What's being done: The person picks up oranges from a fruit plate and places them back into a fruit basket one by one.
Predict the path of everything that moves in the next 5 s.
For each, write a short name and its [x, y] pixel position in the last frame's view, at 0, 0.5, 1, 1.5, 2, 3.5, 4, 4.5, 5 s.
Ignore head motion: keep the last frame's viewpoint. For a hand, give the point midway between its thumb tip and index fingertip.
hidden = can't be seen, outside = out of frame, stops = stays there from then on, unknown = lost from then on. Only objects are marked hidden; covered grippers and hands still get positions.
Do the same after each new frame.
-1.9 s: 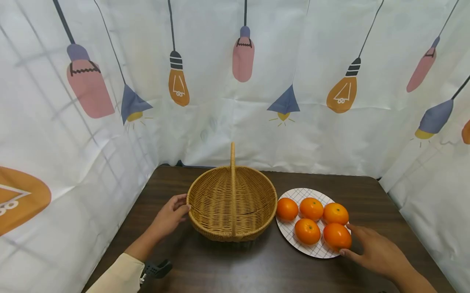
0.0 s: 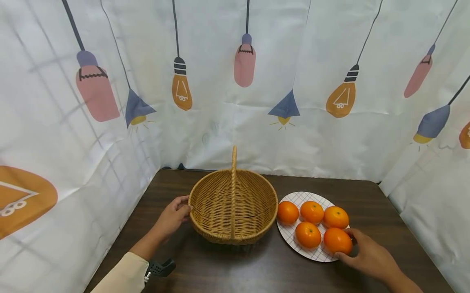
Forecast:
orange: [338, 242] [340, 234] [334, 226] [326, 219] [319, 214] [302, 205] [297, 204] [293, 202] [289, 201]
right hand: [336, 247] [339, 238] [332, 229] [325, 222] [317, 216] [300, 207] [294, 205] [290, 203] [285, 202]

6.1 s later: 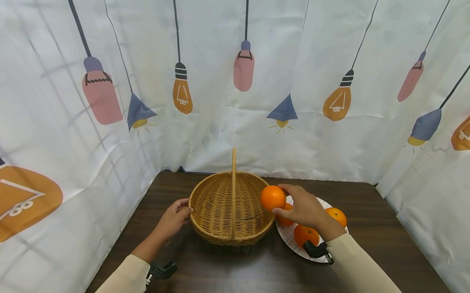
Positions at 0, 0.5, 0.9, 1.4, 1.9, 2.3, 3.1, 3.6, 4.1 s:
orange: [273, 199] [269, 200] [263, 206] [229, 217] stops
right hand: [269, 201] [265, 201] [266, 201] [275, 206] [287, 212] [295, 215] [304, 226] [305, 231] [304, 235]

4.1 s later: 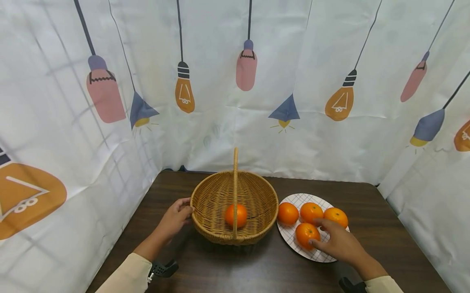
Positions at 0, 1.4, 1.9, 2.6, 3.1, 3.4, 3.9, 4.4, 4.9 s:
orange: [308, 236] [307, 233] [307, 224] [301, 213] [297, 209] [294, 206] [292, 204] [288, 201] [283, 200]
right hand: [305, 235] [302, 236] [303, 226] [297, 215] [294, 210] [291, 208] [288, 204] [284, 202] [278, 200]

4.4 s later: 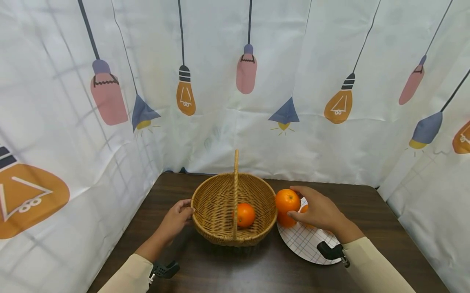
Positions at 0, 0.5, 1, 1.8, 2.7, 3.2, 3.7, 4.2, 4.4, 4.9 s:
orange: [287, 202] [282, 200] [277, 200] [227, 214] stops
right hand: [284, 203] [278, 201] [272, 201] [272, 201] [283, 210] [283, 213] [281, 215] [279, 216] stops

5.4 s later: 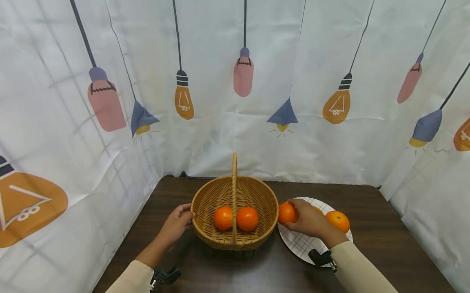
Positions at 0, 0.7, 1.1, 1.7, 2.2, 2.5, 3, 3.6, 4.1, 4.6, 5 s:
orange: [288, 213] [294, 207] [294, 204] [291, 199] [287, 198] [285, 197] [280, 196] [273, 197] [264, 207] [236, 208] [236, 208]
right hand: [280, 216] [289, 208] [289, 205] [286, 200] [282, 198] [279, 197] [274, 196] [267, 197] [267, 198] [273, 201] [280, 203]

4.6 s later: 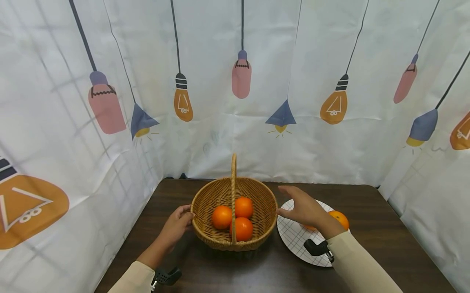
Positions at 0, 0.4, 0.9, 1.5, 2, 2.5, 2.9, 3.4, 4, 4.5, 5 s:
orange: [311, 225] [311, 225] [311, 225] [311, 225] [311, 225] [311, 225] [311, 225] [310, 217] [309, 218] [305, 215] [301, 213]
right hand: [271, 201] [279, 204] [286, 206] [294, 208] [300, 211] [303, 215] [305, 217] [306, 217] [304, 219] [302, 216] [297, 213]

